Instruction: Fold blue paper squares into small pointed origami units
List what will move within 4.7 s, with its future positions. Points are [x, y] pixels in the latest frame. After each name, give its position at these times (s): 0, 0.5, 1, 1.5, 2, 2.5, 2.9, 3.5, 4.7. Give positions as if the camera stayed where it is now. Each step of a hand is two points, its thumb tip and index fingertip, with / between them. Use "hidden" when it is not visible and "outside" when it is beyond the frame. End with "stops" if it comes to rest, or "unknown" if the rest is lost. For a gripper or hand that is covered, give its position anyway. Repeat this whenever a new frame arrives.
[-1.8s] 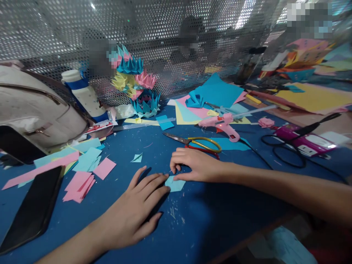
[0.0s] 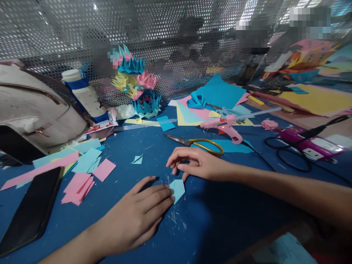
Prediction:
right hand: [176, 168]/[168, 168] [178, 184]/[173, 180] [177, 187]/[178, 184] [176, 187]/[177, 189] [174, 187]/[176, 189] [188, 197]/[183, 193] [192, 201]/[192, 200] [186, 189]/[178, 188] [180, 185]/[183, 184]

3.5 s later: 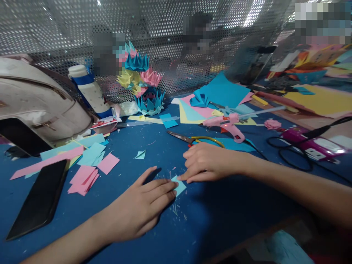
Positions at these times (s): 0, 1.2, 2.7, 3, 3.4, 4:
left hand: [161, 207]/[181, 196] [159, 207]/[180, 195] [155, 194]/[172, 188] [154, 195]/[176, 189] [166, 208]/[185, 199] [169, 209]/[181, 197]
right hand: [188, 183]/[181, 182] [182, 180]/[185, 179] [175, 174]/[176, 180] [176, 178]/[182, 181] [173, 180]/[176, 173] [178, 177]/[176, 177]

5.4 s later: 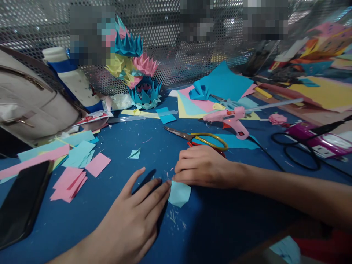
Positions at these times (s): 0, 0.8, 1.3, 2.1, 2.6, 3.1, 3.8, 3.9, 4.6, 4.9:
left hand: [164, 216]/[175, 192] [160, 220]/[174, 192] [161, 220]/[174, 193] [160, 218]/[175, 192] [153, 214]/[178, 197] [161, 220]/[176, 193] [157, 217]/[174, 200] [157, 218]/[173, 200] [165, 190]/[169, 185] [165, 181]/[165, 186]
right hand: [178, 179]/[176, 180] [177, 175]/[175, 177] [179, 175]/[181, 180] [182, 178]/[181, 180] [180, 185]/[184, 181] [180, 184]/[195, 183] [174, 184]/[176, 184] [174, 184]/[176, 184] [171, 180]/[174, 183] [171, 180]/[173, 184]

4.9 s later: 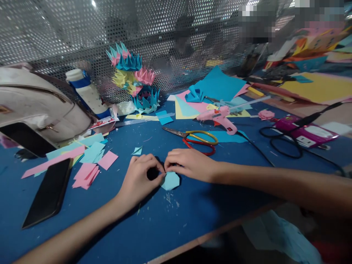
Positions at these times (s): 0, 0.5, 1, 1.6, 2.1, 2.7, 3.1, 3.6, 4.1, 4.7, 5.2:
left hand: [163, 170]/[162, 174] [164, 171]/[163, 175] [162, 179]/[166, 179] [163, 186]/[172, 178] [173, 202]/[177, 178] [172, 204]/[179, 185] stops
right hand: [167, 169]/[169, 172] [170, 173]/[173, 170] [176, 179]/[178, 175] [178, 174]/[186, 172] [179, 172]/[183, 176] [176, 176]/[178, 176] [174, 176]/[177, 175] [174, 176]/[177, 174] [175, 174]/[175, 173] [177, 172]/[180, 176] [175, 170]/[176, 174]

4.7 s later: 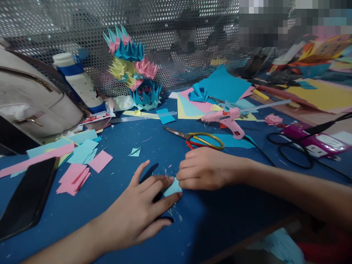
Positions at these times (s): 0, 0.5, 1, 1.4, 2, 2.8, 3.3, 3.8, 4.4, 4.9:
right hand: [182, 182]/[183, 184] [178, 178]/[179, 182] [177, 188]/[178, 187] [178, 183]/[176, 184] [174, 185]/[174, 180] [183, 182]/[181, 180] [183, 180]/[180, 179] [183, 180]/[180, 179] [182, 185]/[185, 181] [185, 194]/[188, 189]

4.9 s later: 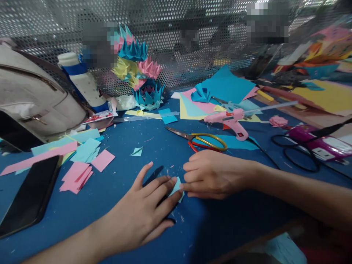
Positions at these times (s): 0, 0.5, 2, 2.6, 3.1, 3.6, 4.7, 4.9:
left hand: [176, 221]/[183, 192] [174, 196]/[178, 196] [186, 258]/[182, 201] [183, 261]/[180, 199] [181, 261]/[180, 200] outside/[179, 200] stops
right hand: [187, 195]/[190, 190] [184, 182]/[183, 186] [179, 178]/[181, 180] [177, 180]/[187, 182] [178, 180]/[185, 184] [182, 180]/[189, 183] [179, 185]/[189, 185] [183, 185]/[192, 186]

